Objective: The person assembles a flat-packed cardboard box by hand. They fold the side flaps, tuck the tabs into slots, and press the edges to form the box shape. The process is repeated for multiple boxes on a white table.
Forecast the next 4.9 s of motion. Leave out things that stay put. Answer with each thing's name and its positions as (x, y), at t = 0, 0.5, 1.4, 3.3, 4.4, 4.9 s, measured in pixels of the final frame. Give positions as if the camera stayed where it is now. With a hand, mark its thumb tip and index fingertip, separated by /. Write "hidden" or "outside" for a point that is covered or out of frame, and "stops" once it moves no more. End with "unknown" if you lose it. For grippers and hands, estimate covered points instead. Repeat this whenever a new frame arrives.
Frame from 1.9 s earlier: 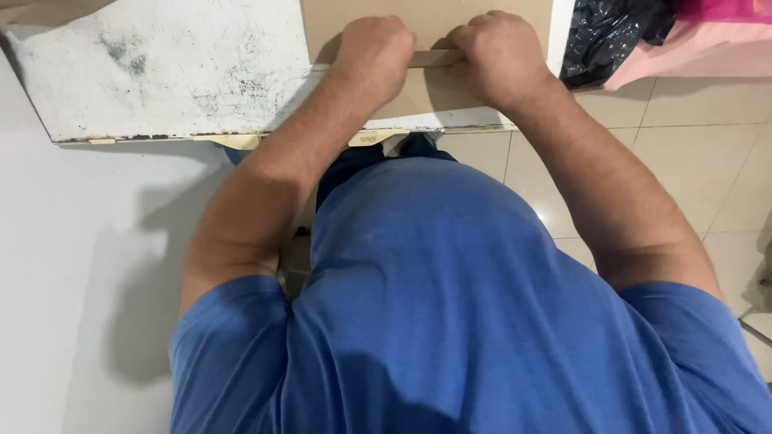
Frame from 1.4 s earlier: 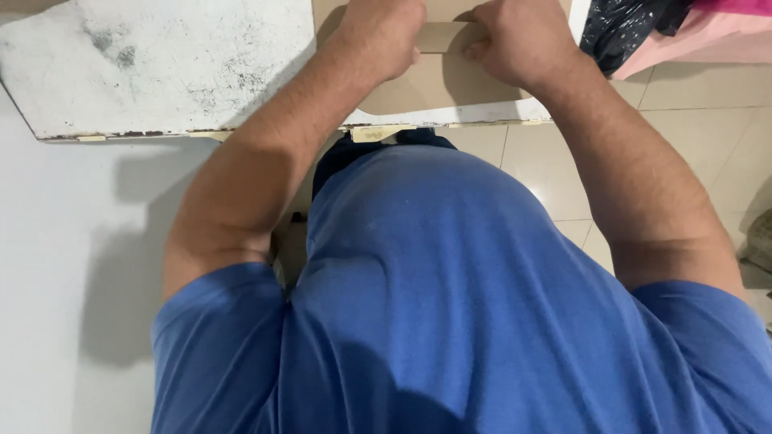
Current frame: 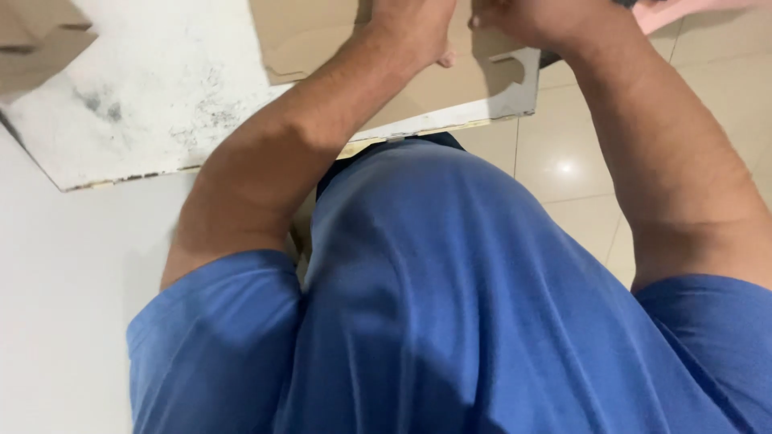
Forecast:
brown cardboard box blank: outside outside outside (372, 5) (346, 23) (374, 11)

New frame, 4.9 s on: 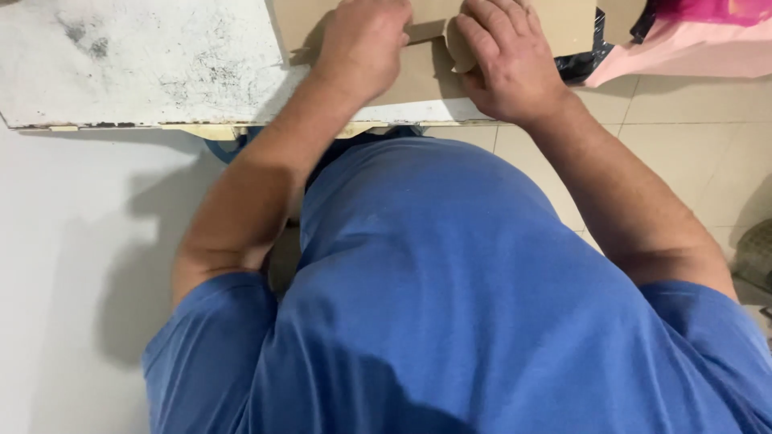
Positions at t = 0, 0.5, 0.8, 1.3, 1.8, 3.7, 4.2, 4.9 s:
brown cardboard box blank: (434, 10) (434, 15) (424, 13) (349, 12) (415, 18) (350, 3) outside outside
left hand: (408, 34)/(402, 25) (422, 46)/(407, 12) (413, 40)/(394, 15) (404, 73)/(424, 28) (382, 31)/outside (477, 39)/(467, 2) (467, 45)/(455, 26) (497, 32)/(471, 15)
right hand: (470, 71)/(463, 22) (447, 39)/(476, 11) unknown

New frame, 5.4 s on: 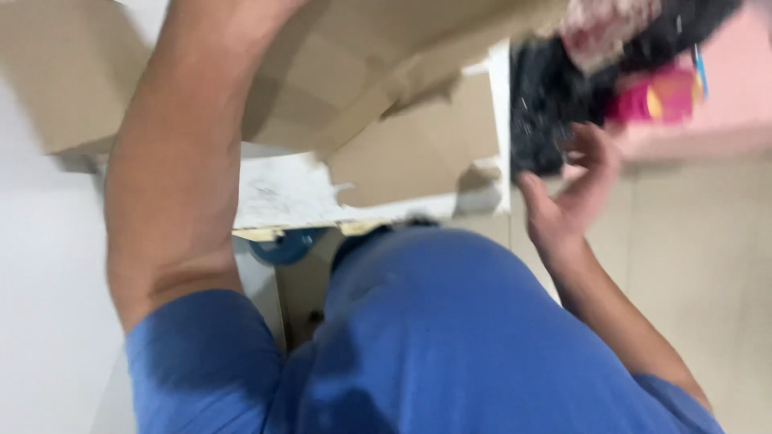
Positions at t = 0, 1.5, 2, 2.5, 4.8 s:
brown cardboard box blank: (332, 54) (351, 109) (358, 109) (345, 115) (346, 133)
left hand: (439, 13)/(433, 22) (307, 172)/(302, 170) (306, 178)/(265, 122) unknown
right hand: (518, 174)/(587, 135) (340, 165)/(336, 152) (340, 168)/(342, 122) (362, 165)/(362, 123) (346, 151)/(365, 120)

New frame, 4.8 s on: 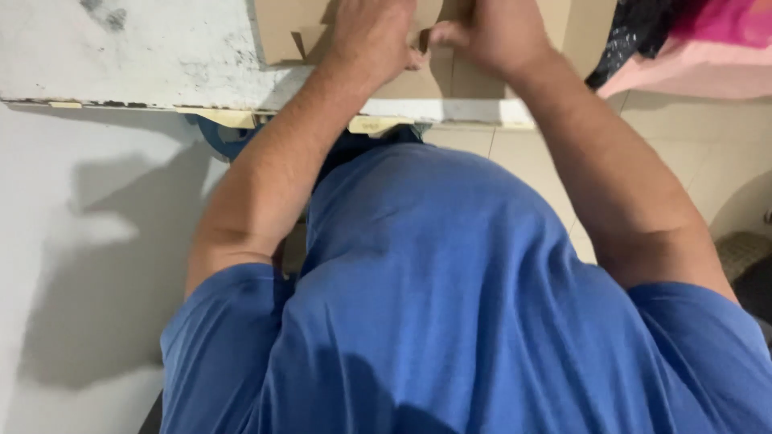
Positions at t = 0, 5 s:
brown cardboard box blank: (440, 14) (501, 30)
left hand: (426, 53)/(410, 1) outside
right hand: (434, 40)/(461, 2) outside

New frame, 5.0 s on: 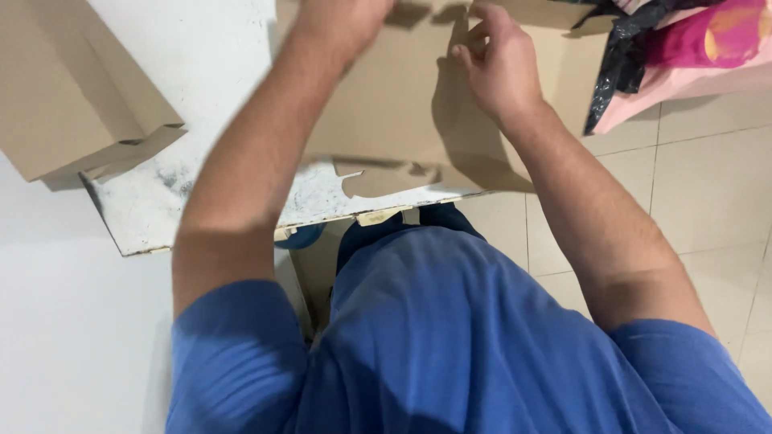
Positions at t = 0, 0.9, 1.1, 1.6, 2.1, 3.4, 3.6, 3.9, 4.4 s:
brown cardboard box blank: (428, 90) (430, 108) (439, 107) (443, 105) (449, 98) (411, 93) (410, 92) (416, 90) (419, 89)
left hand: outside (373, 59)/(373, 53) (387, 56)/(387, 58) (384, 51)/(382, 55) (365, 50)/(369, 48) (392, 121)/(393, 123) (391, 123)/(391, 125) (402, 128)/(396, 128) (399, 123)/(398, 126)
right hand: (458, 48)/(473, 13) (441, 55)/(436, 46) (431, 56)/(431, 45) (418, 57)/(429, 50) (432, 38)/(430, 42) (446, 119)/(437, 115) (441, 119)/(437, 115) stops

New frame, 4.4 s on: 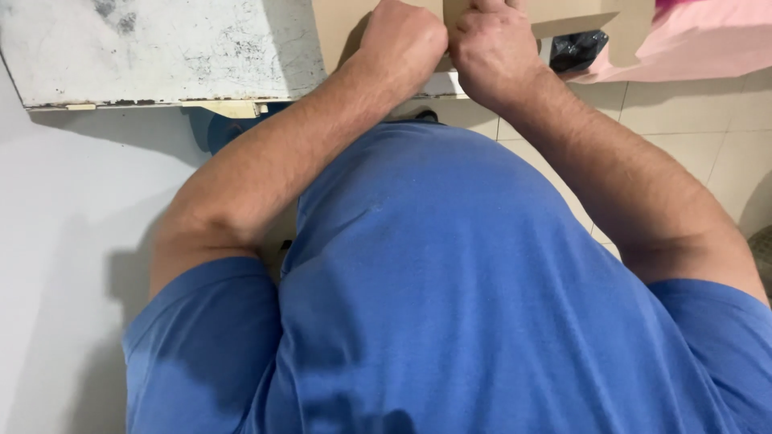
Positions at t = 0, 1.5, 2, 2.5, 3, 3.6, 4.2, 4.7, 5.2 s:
brown cardboard box blank: (452, 12) (448, 35) (447, 34) (426, 23) (474, 19) (488, 24) (484, 18) (476, 19) (479, 23)
right hand: (468, 54)/(469, 52) (513, 89)/(510, 55) (501, 86)/(500, 88) (521, 64)/(513, 57) (496, 91)/(492, 73) (501, 73)/(503, 71) (496, 68)/(492, 63) (491, 69)/(493, 61) (491, 79)/(497, 78)

